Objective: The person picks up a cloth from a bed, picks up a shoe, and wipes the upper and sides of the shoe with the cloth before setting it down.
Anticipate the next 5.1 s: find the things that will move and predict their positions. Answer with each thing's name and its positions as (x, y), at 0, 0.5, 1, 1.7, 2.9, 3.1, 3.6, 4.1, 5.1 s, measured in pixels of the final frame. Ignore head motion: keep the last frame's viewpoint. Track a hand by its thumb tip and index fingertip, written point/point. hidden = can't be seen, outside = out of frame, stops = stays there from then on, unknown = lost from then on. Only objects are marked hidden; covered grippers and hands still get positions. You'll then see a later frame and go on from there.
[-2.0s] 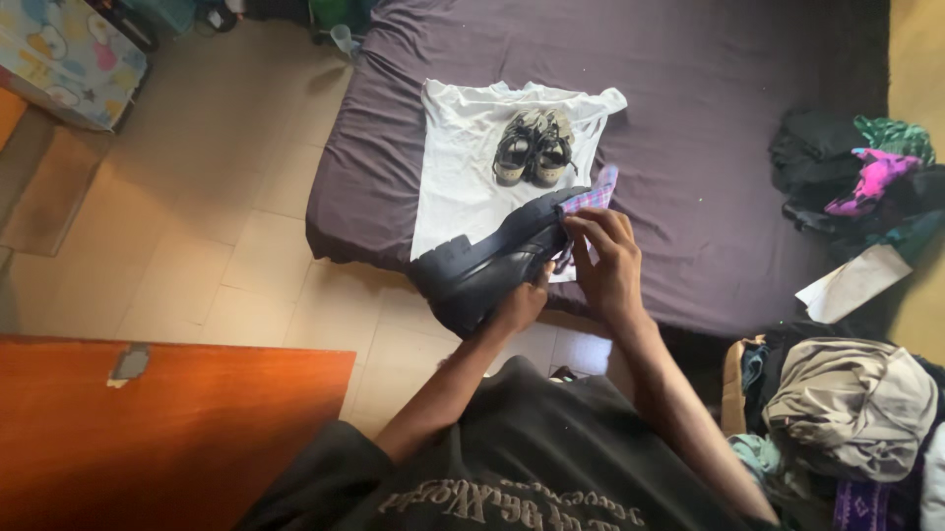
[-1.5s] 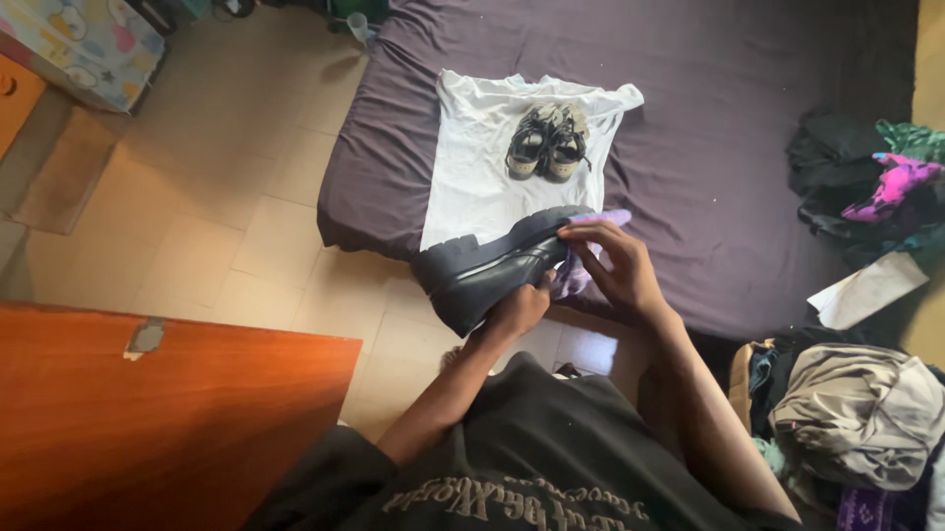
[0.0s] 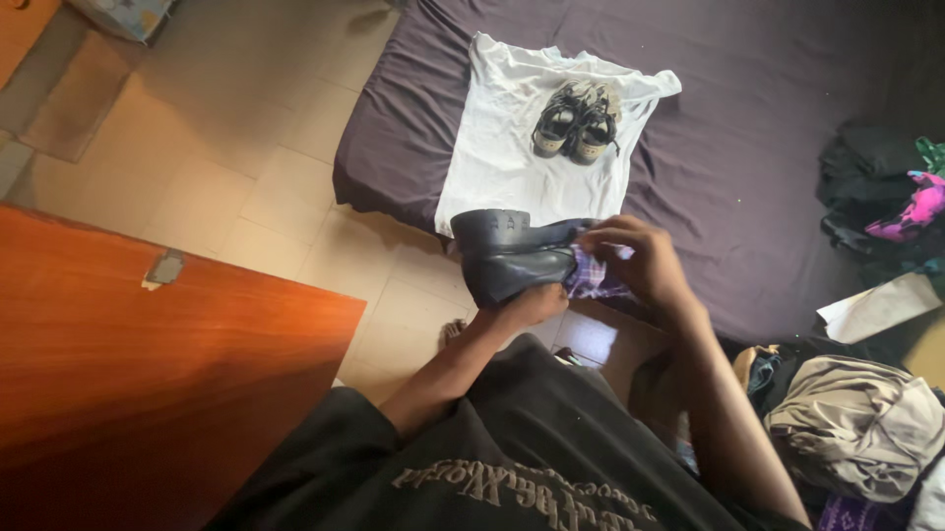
black leather shoe: (532, 255) (513, 262) (610, 279) (556, 279) (554, 305) (558, 293) (480, 265) (457, 243) (501, 247)
purple plaid cloth: (594, 271) (593, 269) (581, 265) (680, 278) (632, 294) (592, 264) (537, 225) (505, 193) (556, 218)
left hand: (566, 285)/(565, 277) (577, 301)/(581, 290) (579, 323)/(583, 301) (630, 322)/(639, 293) (599, 336)/(599, 317) (588, 330)/(588, 299) (536, 287)/(532, 274) (507, 272)/(510, 244) (539, 287)/(536, 273)
right hand: (586, 251)/(573, 237) (565, 285)/(540, 265) (502, 301)/(486, 276) (602, 264)/(598, 248) (615, 282)/(598, 266) (531, 297)/(511, 275) (484, 242)/(476, 227) (469, 228)/(466, 213) (555, 216)/(548, 198)

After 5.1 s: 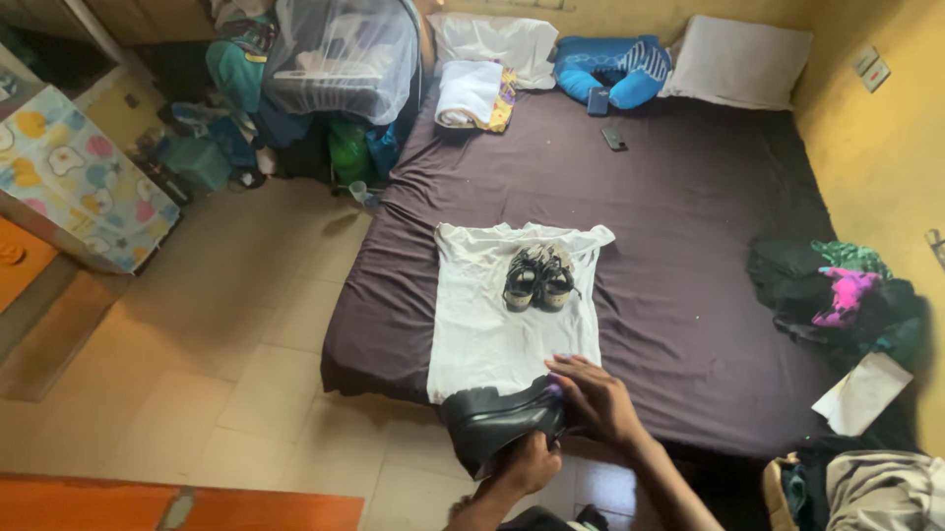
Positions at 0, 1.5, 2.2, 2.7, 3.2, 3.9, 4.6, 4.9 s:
black leather shoe: (505, 417) (535, 444) (534, 448) (529, 446) (531, 448) (533, 443) (534, 421) (532, 426)
purple plaid cloth: (557, 386) (587, 394) (578, 411) (573, 407) (583, 407) (589, 392) (591, 369) (587, 371)
left hand: (552, 452)/(545, 437) (591, 465)/(580, 441) (584, 472)/(573, 456) (569, 474)/(557, 453) (570, 478)/(549, 456) (579, 470)/(569, 443) (568, 449)/(557, 442) (557, 443)/(544, 442)
right hand: (555, 385)/(544, 369) (577, 428)/(563, 422) (574, 419)/(560, 411) (575, 417)/(561, 406) (588, 430)/(566, 416) (582, 441)/(571, 400) (590, 409)/(578, 382) (583, 421)/(570, 388)

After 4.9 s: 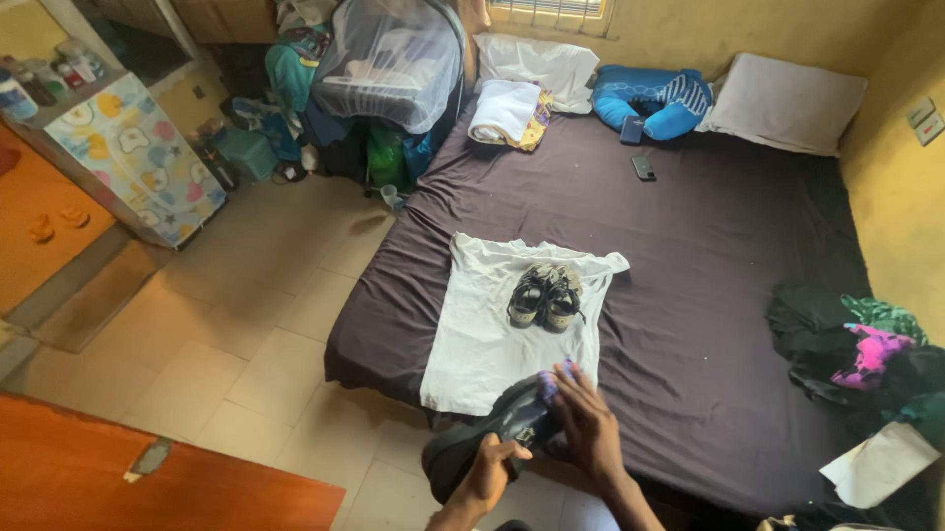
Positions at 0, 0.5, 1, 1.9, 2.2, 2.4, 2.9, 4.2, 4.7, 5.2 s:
purple plaid cloth: (555, 381) (519, 389) (555, 379) (535, 399) (534, 393) (545, 397) (540, 411) (548, 417) (547, 417) (541, 421)
left hand: (520, 448)/(508, 445) (506, 420)/(520, 418) (508, 426)/(518, 425) (499, 423)/(511, 421) (500, 424)/(513, 424) (503, 425)/(514, 424) (502, 422)/(516, 418) (501, 416)/(516, 407) stops
right hand: (544, 429)/(536, 394) (532, 433)/(521, 408) (546, 416)/(538, 385) (540, 440)/(525, 413) (534, 441)/(521, 411) (536, 437)/(529, 403) (546, 430)/(537, 413) (552, 405)/(547, 393) (551, 407)/(547, 394) (540, 414)/(534, 398)

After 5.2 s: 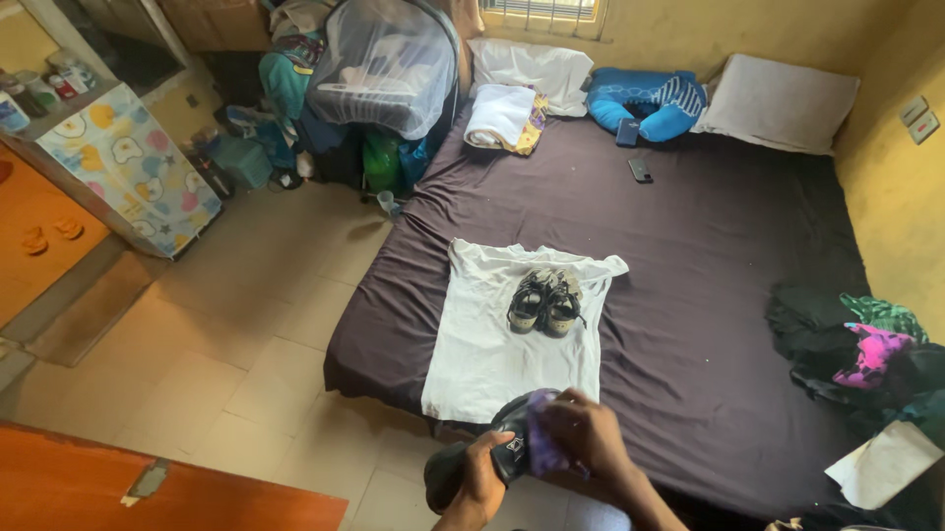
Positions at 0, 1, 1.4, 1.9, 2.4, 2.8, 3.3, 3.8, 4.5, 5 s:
purple plaid cloth: (545, 434) (530, 456) (544, 430) (535, 435) (517, 445) (512, 468) (523, 459) (514, 449) (517, 432) (509, 427)
left hand: (502, 431)/(520, 421) (501, 432)/(516, 430) (507, 429)/(521, 424) (503, 424)/(518, 422) (500, 427)/(515, 423) (502, 429)/(516, 424) (494, 428)/(510, 426) (493, 435)/(505, 423) (491, 422)/(499, 416) (486, 420)/(496, 408)
right hand: (544, 426)/(538, 410) (536, 440)/(533, 428) (546, 425)/(539, 412) (540, 427)/(530, 413) (527, 429)/(520, 413) (527, 443)/(513, 414) (540, 446)/(528, 412) (566, 427)/(569, 409) (518, 488)/(524, 492) (579, 435)/(579, 430)

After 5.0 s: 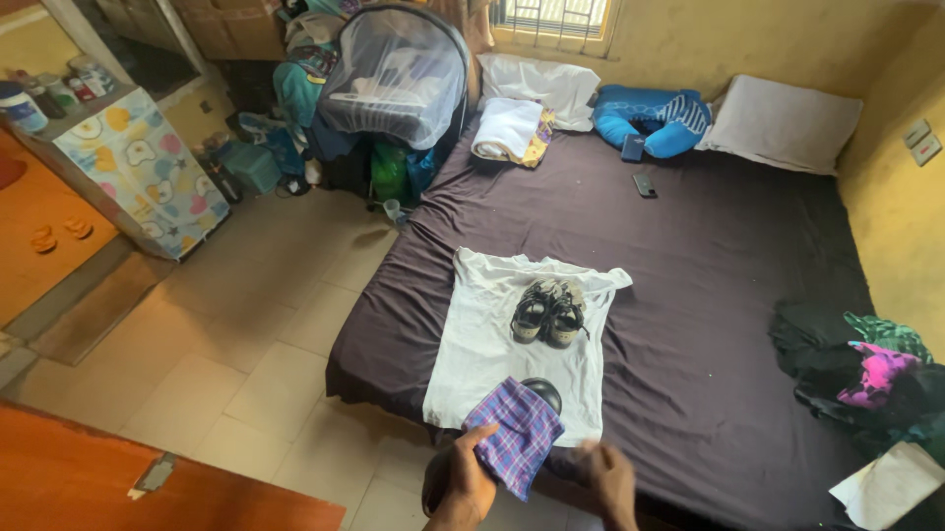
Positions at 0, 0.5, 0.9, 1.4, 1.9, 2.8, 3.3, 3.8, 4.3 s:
black leather shoe: (499, 440) (507, 461) (510, 465) (504, 466) (525, 453) (510, 461) (516, 451) (512, 473) (518, 466)
purple plaid cloth: (512, 434) (533, 447) (529, 449) (522, 452) (514, 459) (545, 430) (539, 443) (543, 456) (544, 438)
left hand: (490, 425)/(500, 414) (487, 417)/(526, 417) (481, 422)/(525, 428) (480, 420)/(518, 425) (480, 419)/(524, 421) (484, 415)/(529, 419) (491, 415)/(531, 420) (491, 424)/(529, 424) (494, 422)/(538, 430)
right hand: (582, 444)/(582, 439) (531, 432)/(525, 408) (536, 435)/(532, 413) (523, 453)/(518, 424) (525, 472)/(513, 442) (546, 442)/(542, 423) (518, 446)/(525, 435) (538, 455)/(534, 428) (540, 454)/(540, 419)

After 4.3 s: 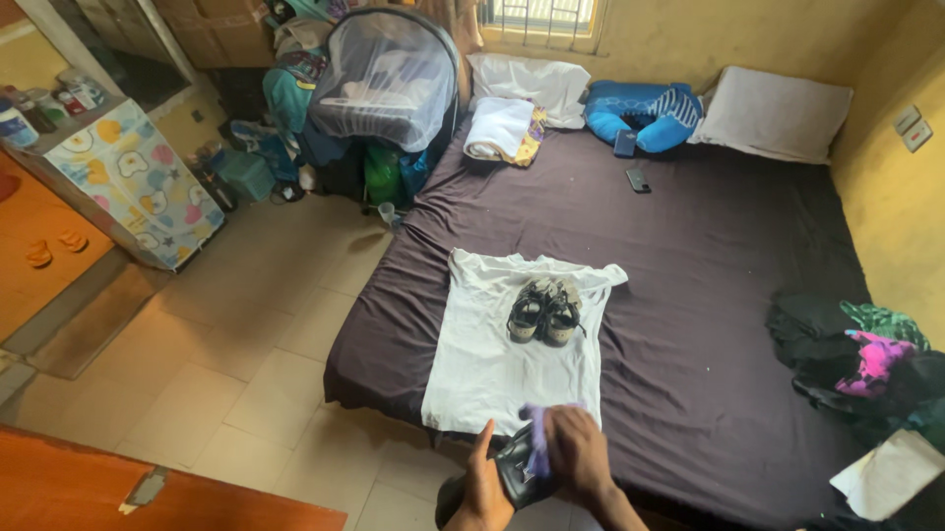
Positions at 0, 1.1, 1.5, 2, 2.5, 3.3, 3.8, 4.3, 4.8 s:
black leather shoe: (512, 468) (514, 465) (513, 459) (514, 451) (508, 447) (505, 455) (505, 456) (510, 455) (500, 456)
purple plaid cloth: (537, 438) (536, 428) (557, 410) (558, 405) (547, 401) (538, 421) (543, 422) (564, 407) (534, 421)
left hand: (487, 424)/(532, 430) (490, 418)/(524, 420) (486, 420)/(515, 423) (490, 421)/(513, 417) (486, 418)/(520, 415) (487, 410)/(536, 407) (476, 412)/(515, 410) (470, 417)/(513, 410) (477, 416)/(525, 417)
right hand: (534, 455)/(534, 419) (536, 434)/(531, 420) (561, 412)/(570, 405) (565, 401)/(565, 401) (557, 402)/(556, 394) (530, 440)/(525, 411) (526, 462)/(523, 424) (542, 422)/(539, 398) (518, 454)/(510, 426)

